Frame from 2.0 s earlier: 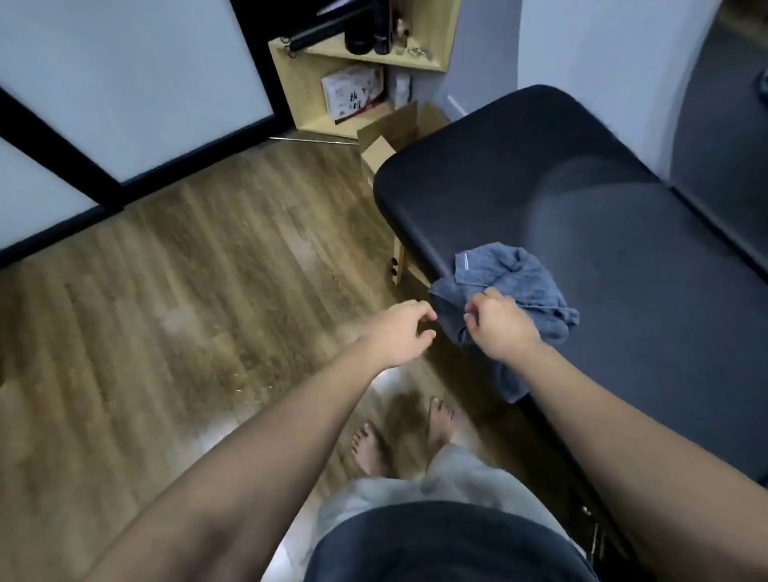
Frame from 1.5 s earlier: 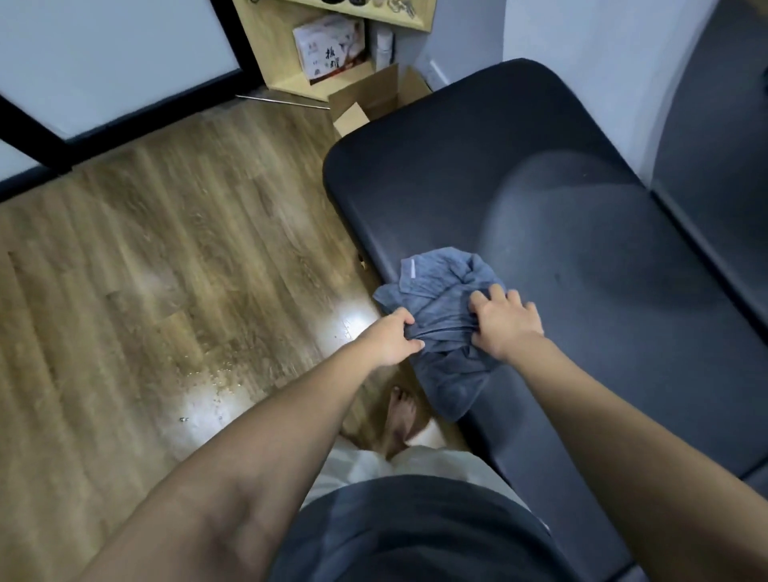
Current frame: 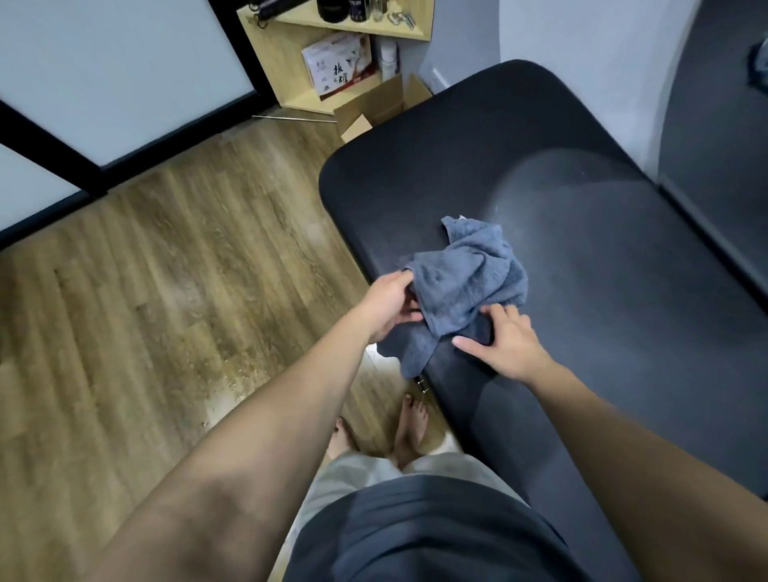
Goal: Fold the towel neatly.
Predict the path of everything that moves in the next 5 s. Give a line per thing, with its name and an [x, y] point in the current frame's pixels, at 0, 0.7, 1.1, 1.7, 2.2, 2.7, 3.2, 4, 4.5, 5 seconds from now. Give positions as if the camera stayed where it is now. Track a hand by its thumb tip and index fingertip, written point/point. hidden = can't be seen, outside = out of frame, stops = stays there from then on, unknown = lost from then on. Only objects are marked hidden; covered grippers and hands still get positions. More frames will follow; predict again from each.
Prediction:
blue-gray towel: [462, 282] [456, 273] [441, 281] [441, 279] [487, 230] [495, 225] [442, 274] [458, 249] [440, 256] [444, 261]
left hand: [415, 275]/[431, 280] [431, 277]/[431, 272] [409, 254]/[415, 249] [417, 241]/[397, 247] [418, 309]/[413, 305] [344, 257]/[328, 275] [295, 267]/[294, 270] [472, 206]/[441, 180] [423, 207]/[444, 177] [417, 178]/[426, 171]
right hand: [455, 340]/[482, 315] [443, 287]/[451, 278] [472, 258]/[463, 276] [505, 255]/[496, 264] [582, 135]/[590, 171] [728, 71]/[713, 140] [557, 231]/[572, 259] [496, 156]/[480, 124] [468, 154]/[445, 147] [428, 172]/[443, 183]

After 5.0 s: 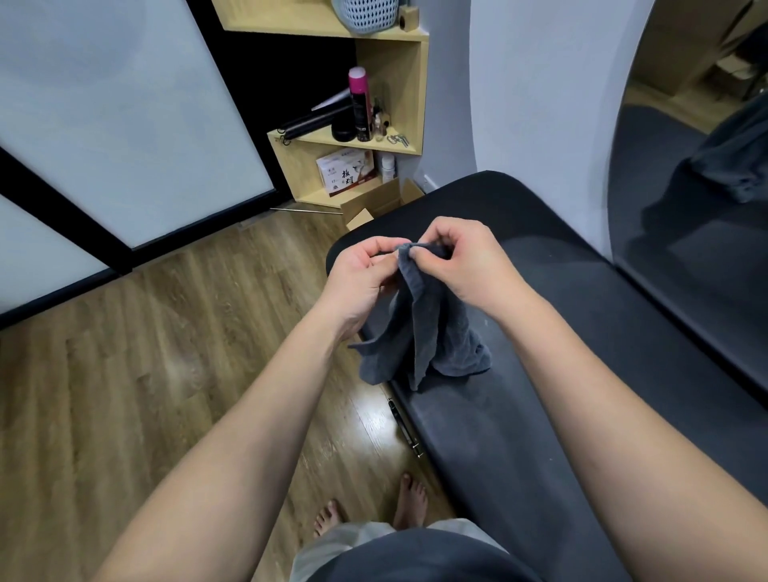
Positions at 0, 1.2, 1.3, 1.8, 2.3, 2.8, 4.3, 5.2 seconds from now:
blue-gray towel: [426, 318] [418, 183] [421, 191] [435, 225] [458, 229] [437, 355] [403, 293] [375, 307]
left hand: [404, 255]/[411, 250] [283, 105]/[278, 78] [294, 121]/[292, 90] [314, 147]/[321, 145] [336, 214]/[343, 205] [337, 417]/[346, 406] [375, 328]/[373, 321] [342, 290]/[350, 291]
right hand: [412, 251]/[423, 259] [591, 126]/[601, 98] [617, 124]/[617, 80] [604, 141]/[586, 138] [607, 199]/[610, 201] [564, 418]/[565, 406] [406, 306]/[408, 297] [410, 330]/[415, 310]

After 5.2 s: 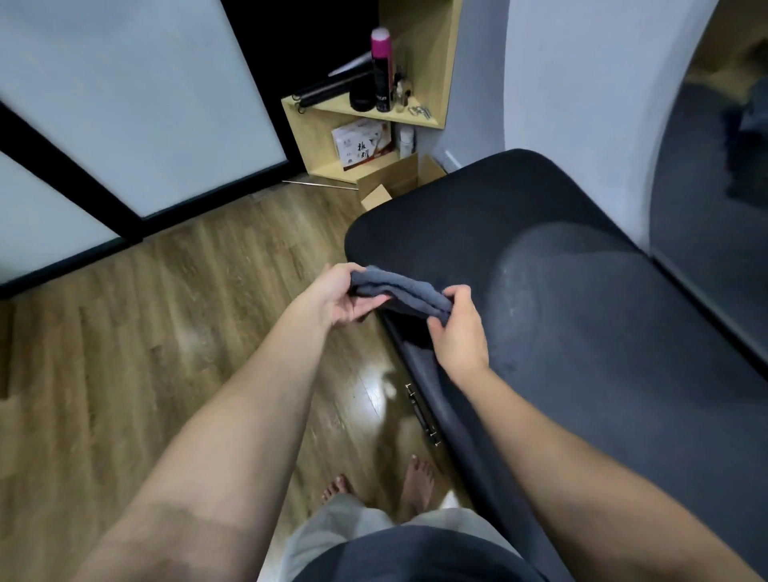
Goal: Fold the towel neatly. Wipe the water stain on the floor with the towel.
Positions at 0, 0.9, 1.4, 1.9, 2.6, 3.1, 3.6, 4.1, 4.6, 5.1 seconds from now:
blue-gray towel: [401, 293] [25, 414] outside outside [137, 557] [207, 469] [290, 460] [297, 464] [296, 475] [235, 481]
left hand: [368, 273]/[374, 274] outside outside outside outside [149, 550]/[144, 543] [261, 500]/[234, 501] [235, 493]/[219, 499] [196, 520]/[186, 530] [197, 523]/[189, 530]
right hand: [437, 319]/[444, 298] [43, 332]/[61, 324] outside outside [103, 521]/[123, 527] [199, 444]/[204, 453] [281, 484]/[293, 464] [278, 491]/[293, 449] [281, 501]/[286, 469] [226, 509]/[214, 486]

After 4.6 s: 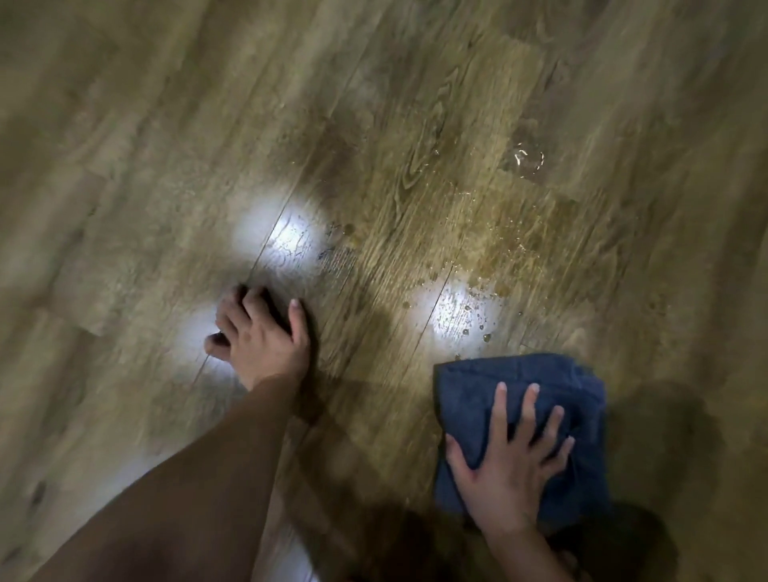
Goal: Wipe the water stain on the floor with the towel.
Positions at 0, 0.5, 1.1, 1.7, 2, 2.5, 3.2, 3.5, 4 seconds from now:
blue-gray towel: [521, 438] [405, 316] [398, 325] [374, 257] [360, 240] [413, 384] [369, 254] [452, 353] [666, 370]
left hand: [290, 303]/[258, 293] [285, 305]/[261, 298] [285, 307]/[261, 296] [287, 307]/[261, 296] [286, 306]/[261, 297] [286, 306]/[261, 296] [287, 307]/[261, 297] [284, 307]/[259, 300] [417, 275]/[394, 259]
right hand: [447, 442]/[496, 393] [347, 341]/[363, 280] [351, 366]/[354, 304] [320, 284]/[329, 227] [312, 272]/[317, 219] [367, 425]/[370, 361] [324, 283]/[328, 231] [407, 388]/[411, 329] [617, 362]/[654, 320]

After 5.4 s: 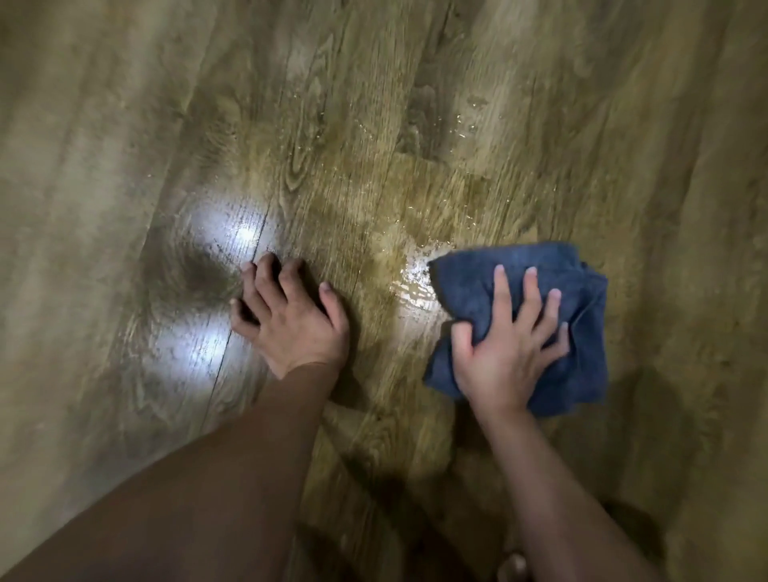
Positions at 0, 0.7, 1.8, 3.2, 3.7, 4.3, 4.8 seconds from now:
blue-gray towel: [521, 328] [550, 227] [551, 189] [510, 426] [635, 262] [475, 418] [547, 250]
right hand: [463, 323]/[500, 274] [495, 224]/[530, 179] [498, 176]/[538, 136] [452, 428]/[491, 384] [593, 242]/[635, 221] [415, 432]/[449, 379] [496, 233]/[532, 203]

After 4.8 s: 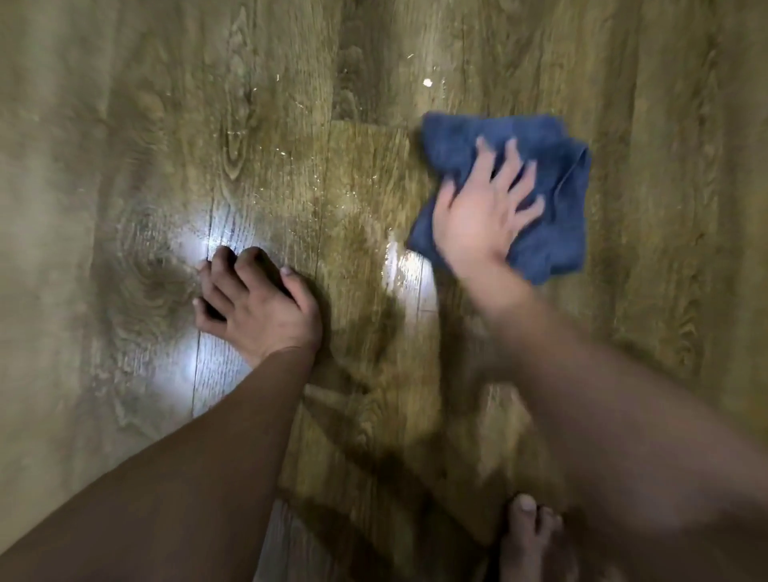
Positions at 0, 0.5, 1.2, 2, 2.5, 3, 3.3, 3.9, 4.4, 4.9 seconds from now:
blue-gray towel: [504, 194] [468, 291] [426, 217] [419, 331] [387, 122] [411, 303] [410, 314] [277, 112] [354, 300] [297, 152]
left hand: [284, 273]/[252, 258] [287, 273]/[253, 256] [286, 273]/[253, 257] [283, 272]/[250, 257] [286, 274]/[253, 258] [279, 285]/[251, 263] [221, 257]/[190, 245] stops
right hand: [450, 186]/[481, 149] [417, 317]/[434, 263] [369, 227]/[384, 176] [373, 374]/[374, 316] [335, 143]/[342, 96] [366, 349]/[362, 294] [363, 353]/[363, 303] [225, 144]/[224, 96] [314, 350]/[310, 295] [234, 173]/[239, 110]

